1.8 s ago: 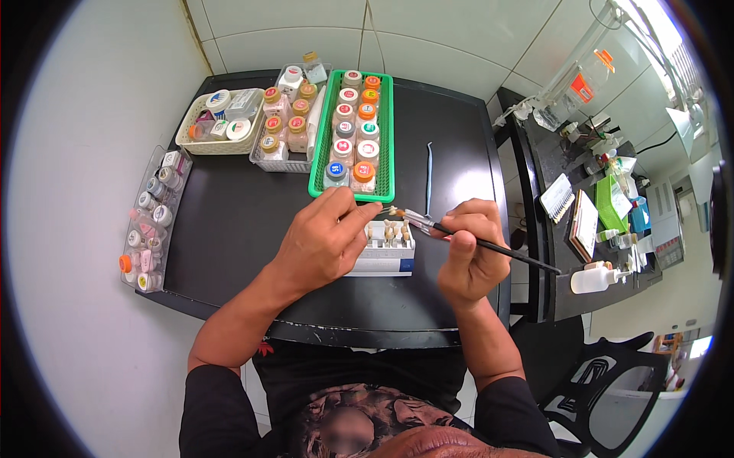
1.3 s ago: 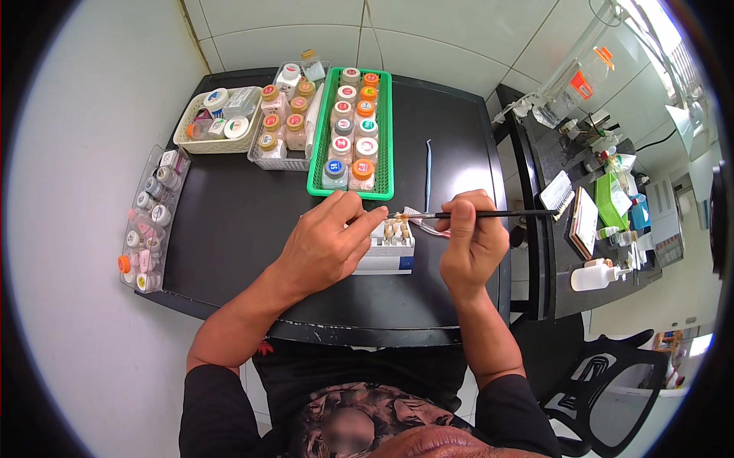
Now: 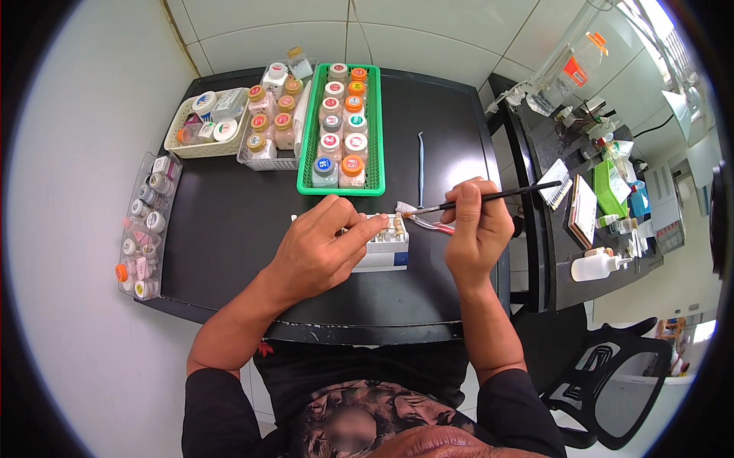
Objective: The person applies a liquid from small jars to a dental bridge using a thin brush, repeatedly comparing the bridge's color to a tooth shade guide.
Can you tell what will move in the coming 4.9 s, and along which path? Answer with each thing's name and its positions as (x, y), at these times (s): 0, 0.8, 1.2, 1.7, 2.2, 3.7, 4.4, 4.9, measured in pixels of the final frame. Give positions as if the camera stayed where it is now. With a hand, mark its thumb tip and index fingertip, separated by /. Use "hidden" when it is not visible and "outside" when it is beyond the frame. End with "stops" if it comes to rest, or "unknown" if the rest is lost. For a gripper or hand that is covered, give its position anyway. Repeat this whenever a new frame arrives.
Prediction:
thin black-handled brush: (482, 198) (480, 235) (477, 232) (485, 222) (428, 222) (425, 245) (439, 227) (434, 212)
bunch of tooth shade tabs: (388, 218) (362, 196) (369, 196) (374, 200) (382, 214) (379, 217) (375, 207) (384, 217)
left hand: (361, 238)/(387, 216) (351, 203)/(364, 195) (355, 202)/(368, 200) (358, 208)/(371, 204) (365, 214)/(373, 211) (371, 225)/(366, 210) (361, 213)/(361, 198) (340, 259)/(338, 196)
right hand: (453, 183)/(447, 195) (464, 238)/(451, 210) (443, 236)/(442, 210) (453, 214)/(450, 199) (378, 242)/(395, 176) (385, 220)/(398, 207) (393, 210)/(400, 197) (401, 206)/(405, 198)

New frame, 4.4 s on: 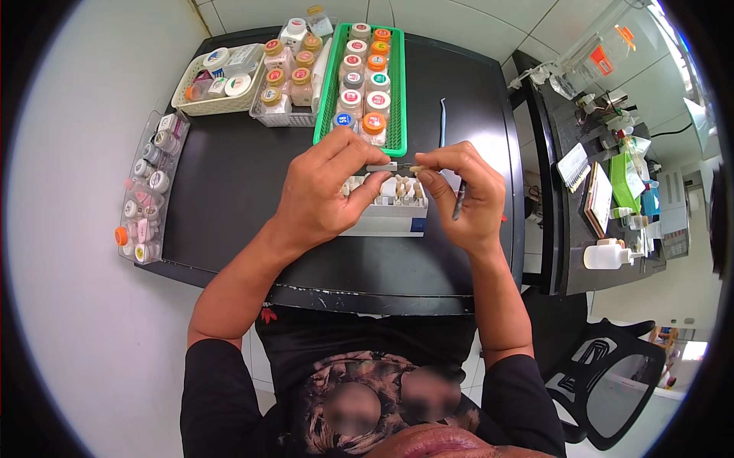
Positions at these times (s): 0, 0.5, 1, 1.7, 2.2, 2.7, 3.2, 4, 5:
thin black-handled brush: (461, 195) (455, 179) (434, 172) (422, 177) (418, 185) (419, 190) (422, 180) (416, 188) (412, 178)
bunch of tooth shade tabs: (396, 168) (403, 180) (399, 187) hidden hidden hidden hidden hidden (399, 187)
left hand: (380, 174)/(381, 158) (354, 222)/(356, 154) (324, 229)/(324, 164) (320, 246)/(324, 163) (313, 245)/(319, 173) (315, 242)/(328, 171) stops
right hand: (414, 174)/(422, 160) (422, 170)/(426, 162) (413, 175)/(410, 165) (396, 205)/(397, 157) (404, 230)/(398, 154) (408, 226)/(395, 176) (408, 196)/(411, 174) (404, 196)/(401, 173) (403, 201)/(406, 178)

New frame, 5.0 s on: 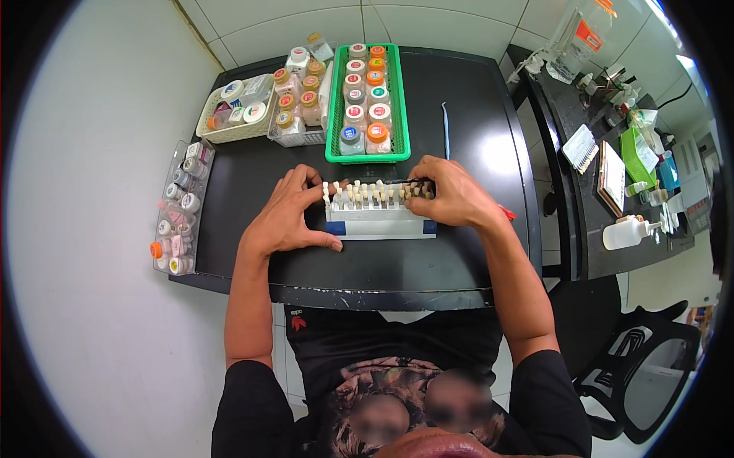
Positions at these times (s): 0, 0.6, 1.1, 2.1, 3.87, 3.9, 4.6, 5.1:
thin black-handled brush: (422, 180) (421, 178) (434, 155) (466, 168) (453, 201) (455, 199) (479, 174) (465, 171)
bunch of tooth shade tabs: (411, 190) (409, 174) (415, 155) (417, 169) (406, 168) (406, 167) (421, 168) (423, 169)
left hand: (339, 249)/(344, 182) (338, 250)/(344, 182) (336, 243)/(334, 181) (405, 183)/(403, 167) (390, 167)/(386, 157) (389, 166)/(386, 155) (406, 188)/(401, 176) (406, 186)/(407, 171)
right hand: (415, 202)/(417, 181) (410, 178)/(419, 166) (414, 152)/(425, 146) (423, 172)/(432, 142) (418, 174)/(423, 162) (419, 174)/(424, 161) (429, 165)/(446, 145) (422, 169)/(422, 164)

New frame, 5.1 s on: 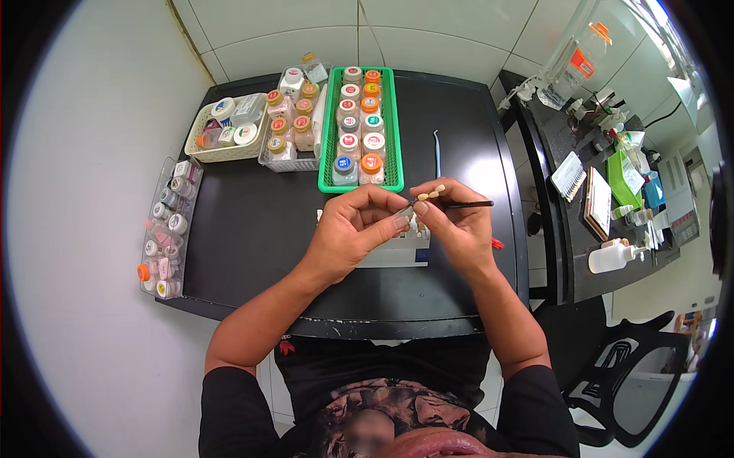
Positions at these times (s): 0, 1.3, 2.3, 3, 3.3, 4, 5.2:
thin black-handled brush: (459, 205) (457, 206) (459, 204) (494, 166) (495, 196) (495, 196) (493, 203)
bunch of tooth shade tabs: (417, 203) (409, 204) (411, 206) (394, 187) (395, 196) (399, 201) (401, 205)
left hand: (400, 219)/(401, 203) (404, 223)/(405, 210) (402, 216)/(405, 211) (395, 202)/(401, 196) (398, 209)/(403, 203) (401, 218)/(404, 215) (401, 219)/(403, 219)
right hand: (417, 203)/(416, 197) (418, 201)/(413, 188) (417, 201)/(416, 192) (470, 169)/(462, 156) (482, 186)/(466, 182) (469, 183)/(462, 184) (472, 179)/(466, 185)

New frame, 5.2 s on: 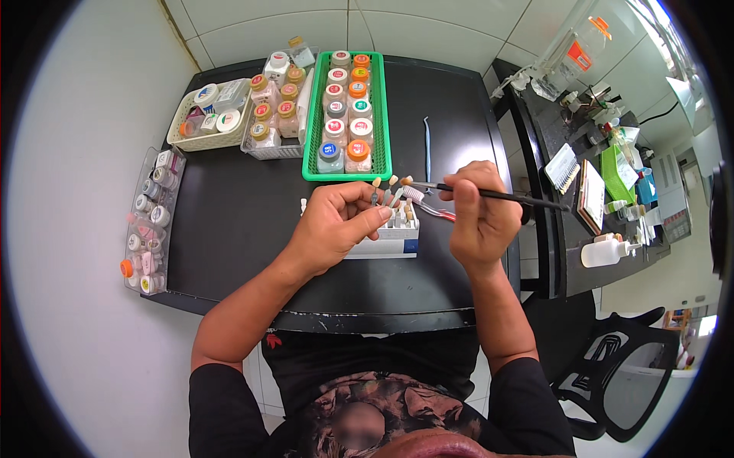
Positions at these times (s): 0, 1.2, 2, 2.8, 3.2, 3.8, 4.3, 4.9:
thin black-handled brush: (486, 194) (479, 195) (484, 201) (476, 213) (480, 207) (480, 200) (481, 210) (446, 216)
bunch of tooth shade tabs: (389, 194) (392, 202) (392, 204) (394, 210) stops
left hand: (389, 208)/(391, 208) (394, 218)/(399, 210) (394, 219)/(393, 220) (398, 225)/(398, 222) (398, 225)/(397, 222) (398, 227)/(398, 222) stops
right hand: (464, 168)/(458, 174) (449, 179)/(445, 185) (456, 175)/(450, 182) (443, 188)/(443, 192) (440, 189)/(440, 192) (440, 190)/(440, 196) (440, 189)/(442, 193) (448, 192)/(442, 185)

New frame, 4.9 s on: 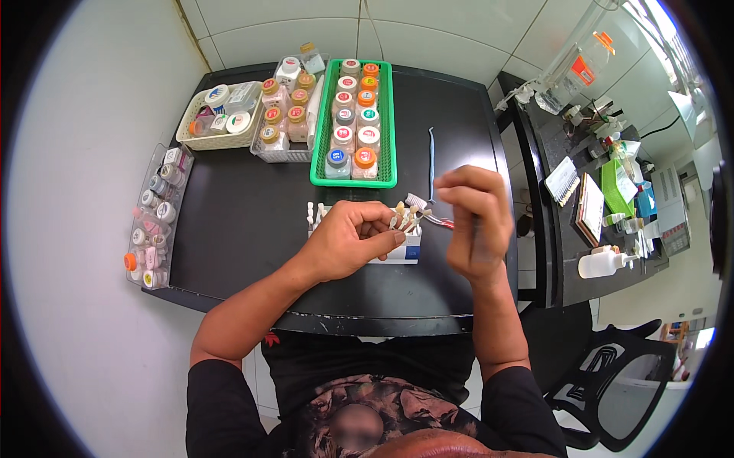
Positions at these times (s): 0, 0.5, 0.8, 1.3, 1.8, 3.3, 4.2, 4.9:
thin black-handled brush: (447, 224) (423, 228) (420, 227) (424, 226) (425, 226) (497, 209) (470, 229) (488, 220)
right hand: (451, 202)/(445, 195) (406, 218)/(409, 203) (406, 219)/(412, 209) (412, 225)/(410, 210) (417, 220)/(413, 202) (464, 201)/(465, 199) (441, 236)/(446, 213) (463, 213)/(461, 204)

